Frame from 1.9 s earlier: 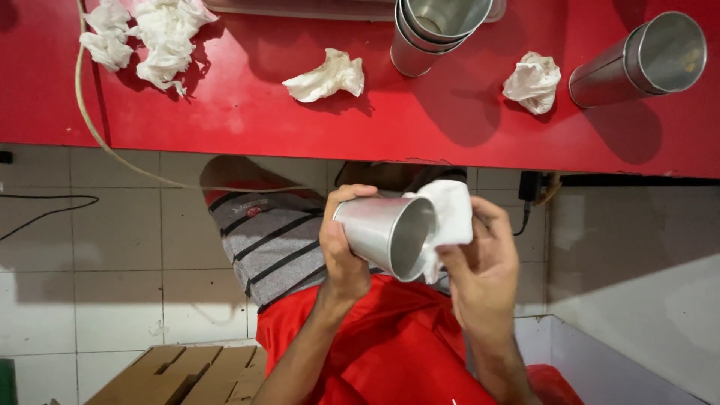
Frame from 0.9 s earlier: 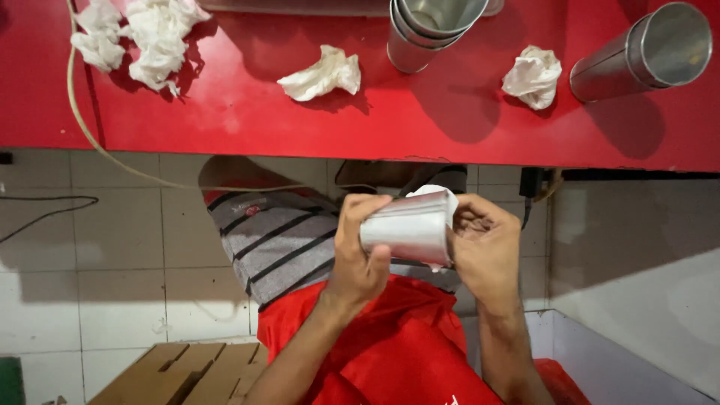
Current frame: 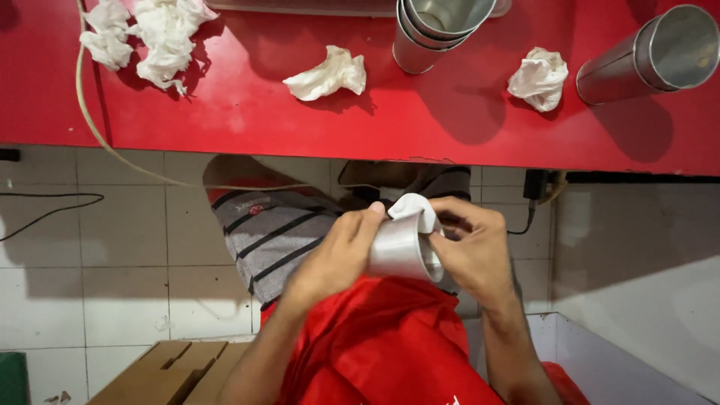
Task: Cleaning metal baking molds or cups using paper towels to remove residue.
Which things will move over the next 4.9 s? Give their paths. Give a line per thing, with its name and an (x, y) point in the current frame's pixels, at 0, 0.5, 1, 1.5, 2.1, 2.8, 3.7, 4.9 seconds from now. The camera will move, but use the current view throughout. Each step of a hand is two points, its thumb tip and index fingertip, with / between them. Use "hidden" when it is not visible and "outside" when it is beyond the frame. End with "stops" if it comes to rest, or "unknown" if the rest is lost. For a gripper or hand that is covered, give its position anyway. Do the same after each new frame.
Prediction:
metal cup mold: (403, 247) (399, 228) (397, 227) (393, 234) (397, 228) (395, 227) (397, 233) (404, 250)
white paper towel: (415, 211) (429, 200) (425, 191) (418, 197) (422, 195) (421, 195) (433, 212) (428, 212)
left hand: (369, 209)/(376, 243) (378, 247)/(391, 201) (387, 252)/(378, 194) (380, 248)/(372, 191) (372, 225)/(377, 198) (380, 240)/(375, 203) (366, 236)/(378, 202) (380, 268)/(383, 208)
right hand: (420, 231)/(412, 211) (420, 222)/(423, 202) (417, 219)/(421, 197) (409, 226)/(416, 202) (414, 214)/(417, 202) (414, 218)/(419, 200) (414, 225)/(412, 203) (410, 249)/(425, 211)

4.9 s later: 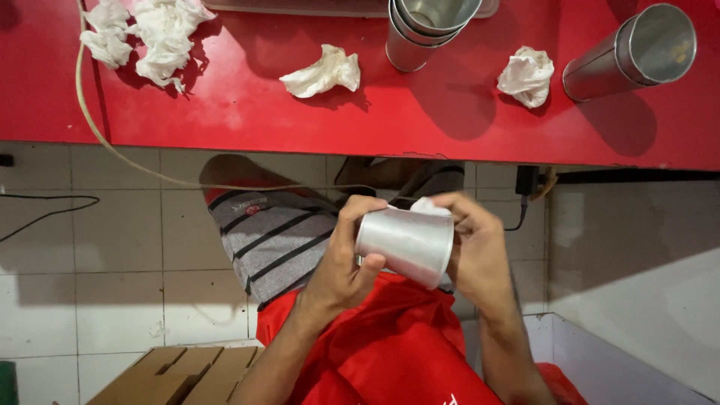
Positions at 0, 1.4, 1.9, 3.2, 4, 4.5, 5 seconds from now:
metal cup mold: (405, 243) (394, 227) (396, 217) (395, 228) (401, 235) (401, 228) (385, 209)
white paper towel: (429, 207) (428, 205) (435, 195) (434, 206) (411, 200) (408, 189) (508, 175)
left hand: (381, 260)/(385, 203) (361, 230)/(382, 202) (378, 246)/(377, 185) (369, 252)/(384, 197) (365, 195)/(377, 247) (372, 216)/(382, 208) (335, 196)/(392, 224)
right hand: (410, 244)/(426, 206) (416, 213)/(411, 192) (420, 202)/(412, 183) (413, 215)/(412, 197) (412, 219)/(409, 202) (412, 217)/(416, 196) (533, 170)/(546, 158)

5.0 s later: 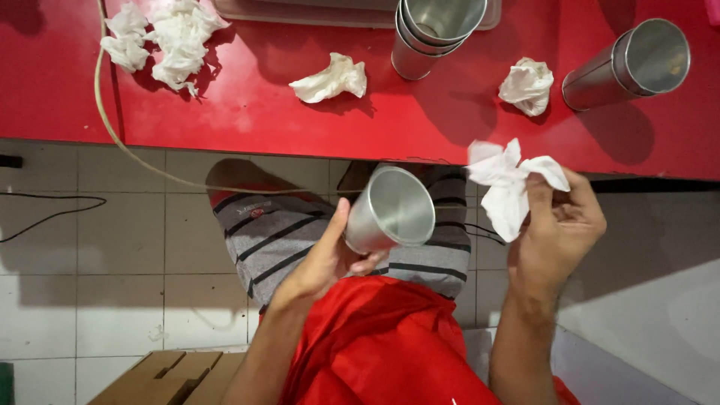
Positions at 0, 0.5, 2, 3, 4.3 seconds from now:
metal cup mold: (389, 214) (386, 183) (394, 141) outside outside
white paper towel: (509, 183) (420, 203) (411, 217) (507, 191) (538, 219)
left hand: (341, 200)/(395, 229) (397, 229)/(387, 175) (408, 184)/(362, 125) (484, 28)/outside (631, 125)/(613, 43)
right hand: (532, 179)/(545, 168) (407, 234)/(421, 195) (420, 246)/(418, 232) (532, 208)/(536, 186) (573, 222)/(566, 190)

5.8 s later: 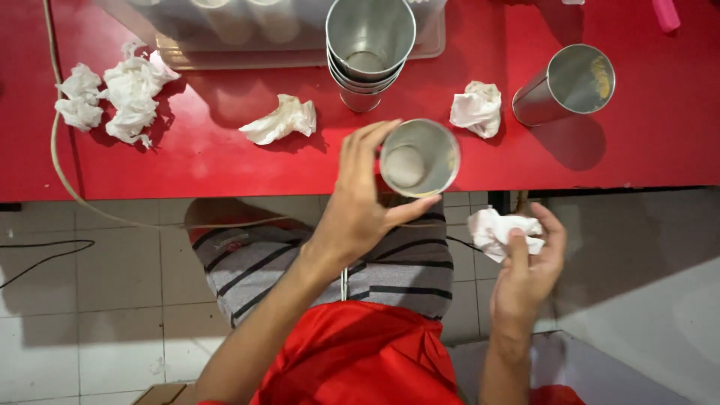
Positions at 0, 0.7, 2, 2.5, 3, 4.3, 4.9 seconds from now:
white paper towel: (503, 234) (449, 234) (467, 199) (483, 210) (445, 197) (411, 201) (402, 195)
metal cup mold: (417, 159) (392, 162) (392, 162) (392, 162) (378, 202) (333, 193) (371, 221)
left hand: (432, 199)/(395, 121) (360, 277)/(301, 215) (239, 285)/(233, 275) (407, 212)/(352, 132) (405, 226)/(368, 158) (299, 212)/(311, 152) (378, 263)/(353, 171)
right hand: (512, 234)/(537, 206) (453, 235)/(471, 192) (474, 201)/(494, 187) (489, 207)/(506, 198) (441, 192)/(457, 175) (411, 202)/(413, 183) (408, 225)/(393, 198)

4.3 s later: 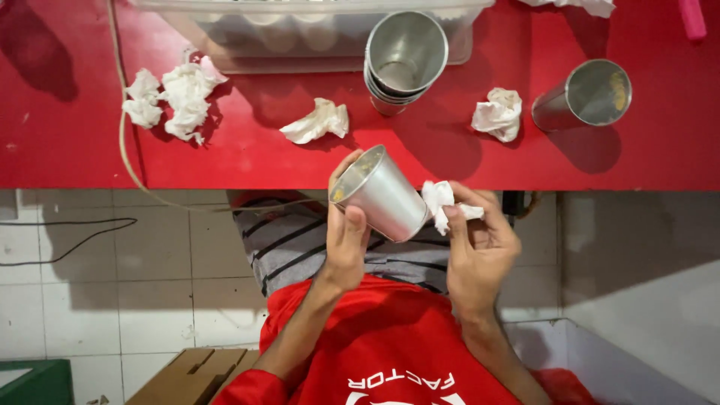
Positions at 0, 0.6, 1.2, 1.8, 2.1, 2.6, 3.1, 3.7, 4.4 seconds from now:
white paper towel: (446, 204) (442, 200) (449, 200) (425, 240) (442, 218) (437, 233) (436, 226) (426, 233) (421, 255)
metal cup mold: (379, 195) (410, 220) (407, 218) (397, 207) (395, 211) (395, 216) (393, 217) (386, 221) (378, 238)
left hand: (352, 211)/(358, 157) (412, 257)/(399, 176) (411, 254)/(404, 185) (410, 228)/(392, 177) (412, 233)/(386, 176) (409, 235)/(384, 183) (268, 250)/(283, 251) (291, 250)/(320, 220) (338, 218)/(371, 209)
right hand: (446, 205)/(448, 188) (444, 226)/(435, 203) (455, 217)/(436, 192) (418, 230)/(414, 225) (448, 213)/(444, 206) (439, 226)/(433, 218) (426, 216)/(438, 199) (418, 220)/(432, 211) (420, 259)/(414, 239)

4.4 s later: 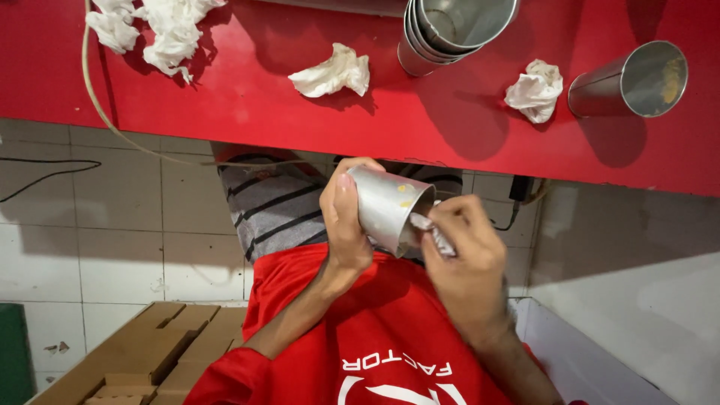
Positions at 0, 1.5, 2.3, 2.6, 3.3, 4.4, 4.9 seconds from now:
white paper towel: (432, 231) (413, 226) (405, 202) (387, 210) (393, 203) (367, 213) (372, 192)
metal cup mold: (388, 208) (384, 197) (376, 166) (372, 162) (375, 167) (371, 183) (374, 176)
left hand: (345, 181)/(381, 174) (337, 165)/(382, 162) (328, 135)/(374, 121) (318, 133)/(369, 119) (322, 133)/(372, 123) (322, 155)/(368, 144) (323, 164)/(368, 146)
right hand: (429, 236)/(428, 213) (413, 222)/(411, 215) (410, 205)/(402, 198) (393, 209)/(381, 208) (402, 212)/(399, 210) (382, 229)/(367, 213) (384, 204)/(382, 198)

